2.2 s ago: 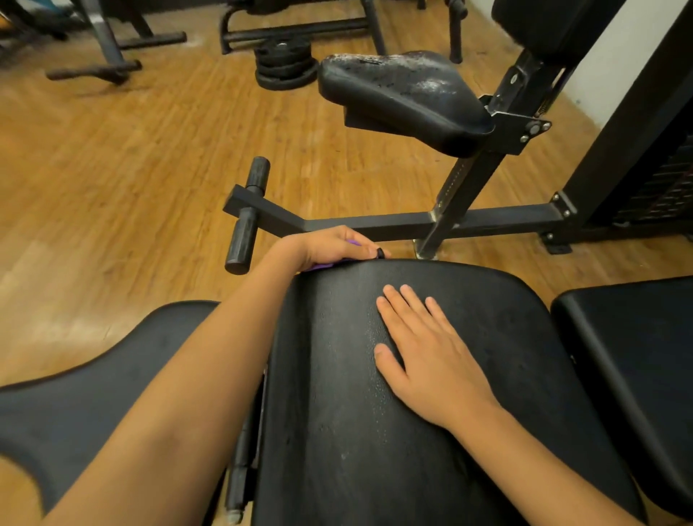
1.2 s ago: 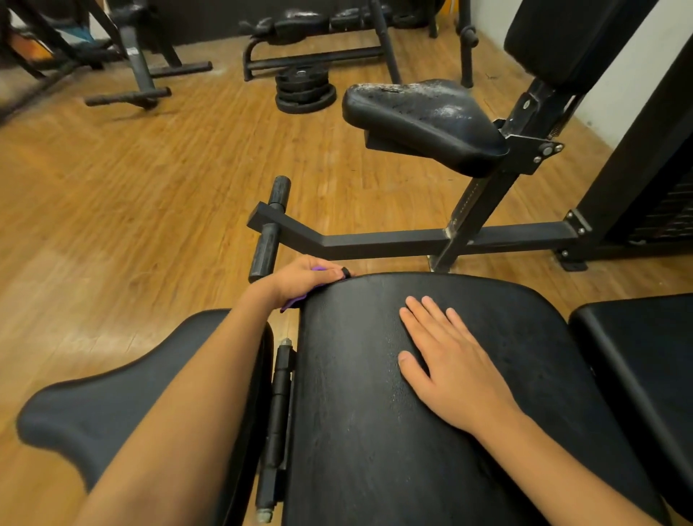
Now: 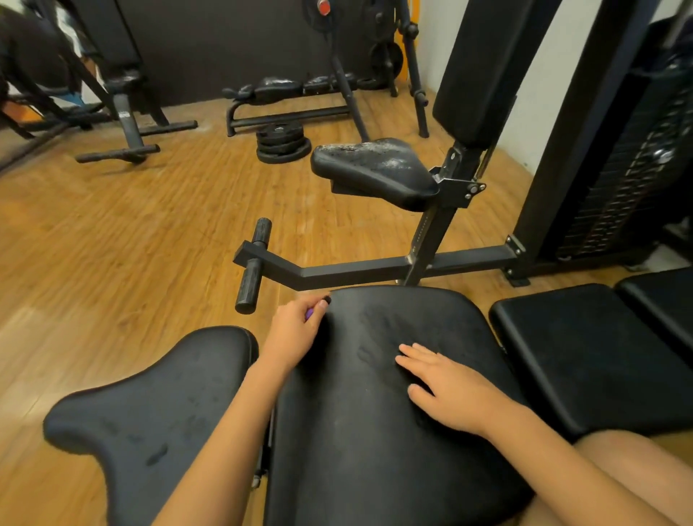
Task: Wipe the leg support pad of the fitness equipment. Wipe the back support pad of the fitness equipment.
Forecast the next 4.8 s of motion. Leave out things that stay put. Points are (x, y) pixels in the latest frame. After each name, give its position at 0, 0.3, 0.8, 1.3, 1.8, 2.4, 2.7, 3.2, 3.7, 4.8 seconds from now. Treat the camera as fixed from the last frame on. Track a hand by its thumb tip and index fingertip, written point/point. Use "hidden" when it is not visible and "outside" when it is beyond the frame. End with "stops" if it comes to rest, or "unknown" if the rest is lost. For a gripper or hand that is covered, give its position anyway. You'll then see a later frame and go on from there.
purple and grey cleaning cloth: (316, 312) (383, 319) (414, 306) (347, 334) (251, 368) (170, 356) (220, 365) (47, 428) outside outside
left hand: (324, 301)/(333, 292) (391, 303)/(405, 296) (396, 286)/(396, 272) (328, 314)/(344, 324) (200, 388)/(172, 373) (121, 442)/(118, 432) (170, 423)/(207, 411) outside outside outside
right hand: (408, 380)/(394, 345) (467, 363)/(452, 333) (411, 280)/(404, 283) (351, 289)/(340, 301) (254, 303)/(253, 315) (162, 293)/(156, 299) (189, 311)/(184, 311) (105, 322)/(125, 330) outside outside

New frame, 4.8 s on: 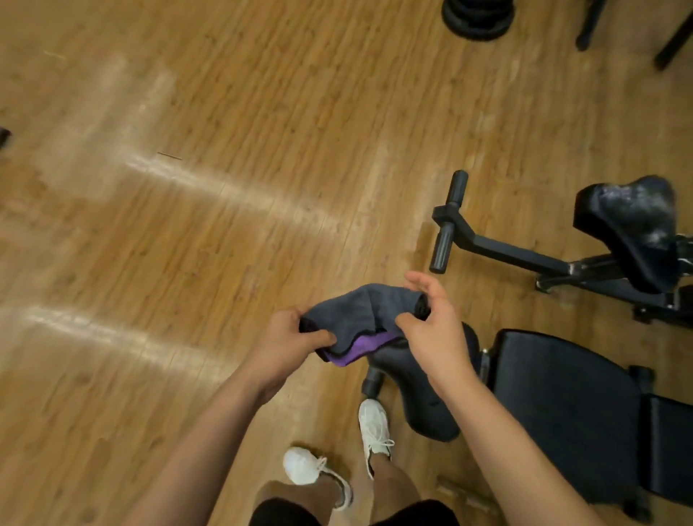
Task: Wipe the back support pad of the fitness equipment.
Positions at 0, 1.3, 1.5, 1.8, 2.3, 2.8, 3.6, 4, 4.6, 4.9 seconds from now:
purple and grey cleaning cloth: (363, 321) (456, 43) outside outside (662, 92) (677, 230) (675, 269) (681, 271) (680, 273) (678, 275)
left hand: (334, 341)/(339, 320) (453, 19)/(476, 4) outside outside (623, 28)/(659, 42) (674, 159)/outside (669, 207)/(674, 209) (669, 213)/(672, 217) (685, 209)/(683, 221) (687, 203)/(685, 219)
right hand: (401, 316)/(407, 271) (471, 50)/(484, 41) (532, 10)/outside outside (679, 86)/outside (689, 230)/outside (677, 266)/(692, 275) (680, 265)/outside (679, 269)/outside (680, 273)/outside

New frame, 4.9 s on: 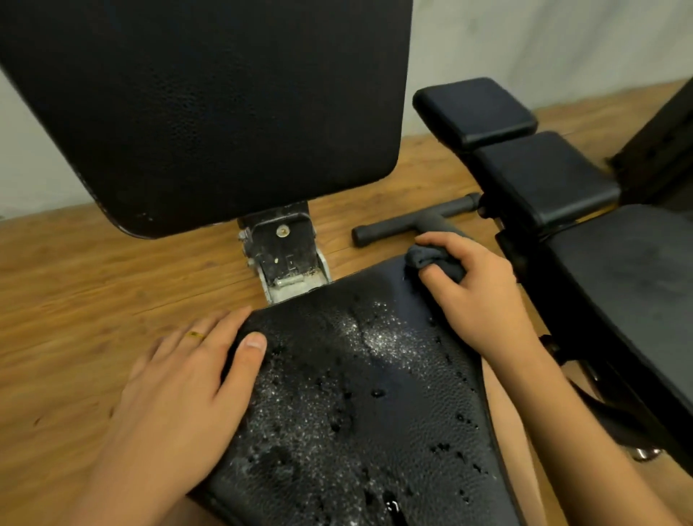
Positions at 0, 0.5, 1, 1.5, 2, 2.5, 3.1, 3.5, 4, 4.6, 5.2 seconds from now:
purple and grey cleaning cloth: (434, 262) (436, 251) (449, 277) (453, 272) (455, 267) (445, 282) (451, 292) (455, 323) (462, 331) (470, 363) (492, 473)
left hand: (259, 329)/(255, 296) (258, 320)/(255, 289) (270, 373)/(281, 303) (266, 378)/(280, 309) (266, 372)/(279, 307) (268, 370)/(277, 311) (273, 365)/(273, 311) (263, 375)/(275, 310) (269, 363)/(273, 309) (271, 365)/(276, 315) (270, 357)/(275, 311)
right hand: (424, 261)/(417, 234) (428, 250)/(422, 226) (454, 282)/(436, 260) (459, 274)/(442, 252) (459, 271)/(443, 249) (427, 286)/(438, 250) (449, 288)/(435, 263) (457, 316)/(445, 284) (466, 330)/(447, 300) (473, 368)/(454, 334) (490, 474)/(460, 426)

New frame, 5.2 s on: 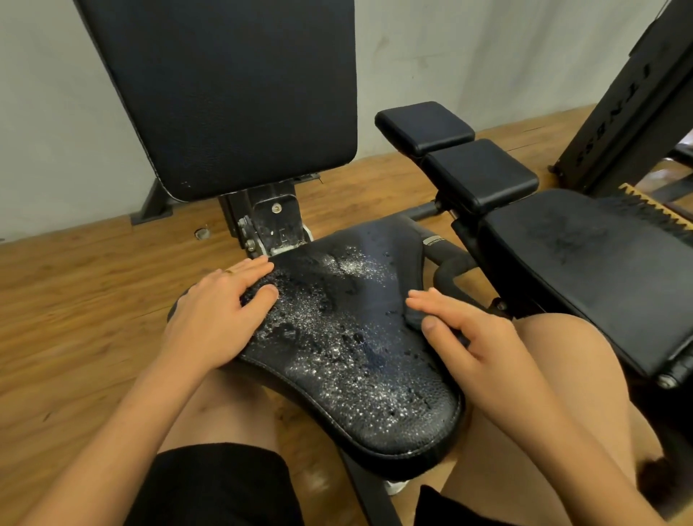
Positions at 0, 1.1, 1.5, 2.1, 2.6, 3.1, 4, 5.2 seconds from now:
purple and grey cleaning cloth: (422, 321) (445, 393) (408, 227) (411, 305) (402, 263) (393, 244) (381, 220) (394, 260)
right hand: (420, 319)/(402, 300) (452, 395)/(424, 368) (412, 220)/(400, 216) (414, 300)/(395, 286) (408, 263)/(391, 248) (394, 242)/(381, 235) (377, 219)/(373, 218) (398, 261)/(382, 247)

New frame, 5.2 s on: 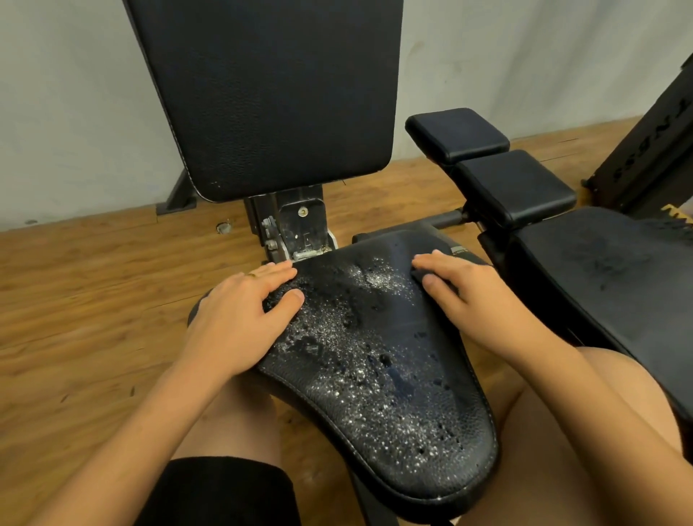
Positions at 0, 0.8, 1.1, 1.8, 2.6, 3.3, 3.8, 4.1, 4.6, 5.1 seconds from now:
purple and grey cleaning cloth: (423, 277) (394, 244) (402, 256) (421, 302) (429, 309) (363, 235) (391, 266) (376, 247) (395, 262) (402, 282)
left hand: (302, 286)/(298, 263) (295, 287)/(296, 268) (294, 300)/(297, 267) (289, 298)/(293, 266) (298, 302)/(300, 269) (295, 305)/(296, 269) stops
right hand: (427, 278)/(411, 261) (396, 243)/(384, 244) (407, 255)/(392, 245) (428, 301)/(409, 278) (432, 308)/(414, 294) (370, 233)/(379, 245) (398, 264)/(382, 252) (383, 245)/(377, 248) (403, 260)/(387, 254) (411, 281)/(393, 271)

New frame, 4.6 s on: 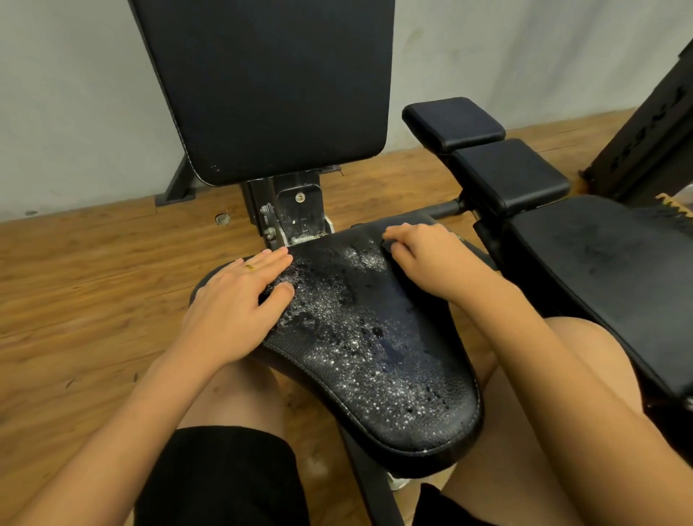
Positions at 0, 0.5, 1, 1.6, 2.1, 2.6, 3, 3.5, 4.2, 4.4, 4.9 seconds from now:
purple and grey cleaning cloth: (390, 246) (397, 265) (406, 320) (450, 428) (425, 401) (393, 415) (361, 429) (401, 437) (321, 369) (347, 391) (295, 348)
left hand: (289, 280)/(293, 249) (289, 283)/(293, 250) (285, 281)/(290, 251) (288, 281)/(292, 253) (289, 281)/(293, 254) (292, 280)/(295, 251) (288, 369)/(290, 312) (367, 418)/(368, 365) (321, 359)/(268, 316) (351, 394)/(293, 338) (320, 339)/(284, 295)
right hand: (397, 243)/(382, 238) (405, 263)/(387, 254) (410, 320)/(385, 303) (378, 491)/(339, 457) (347, 452)/(309, 419) (322, 419)/(306, 394) (336, 471)/(326, 325) (410, 301)/(399, 260) (387, 235)/(403, 239) stops

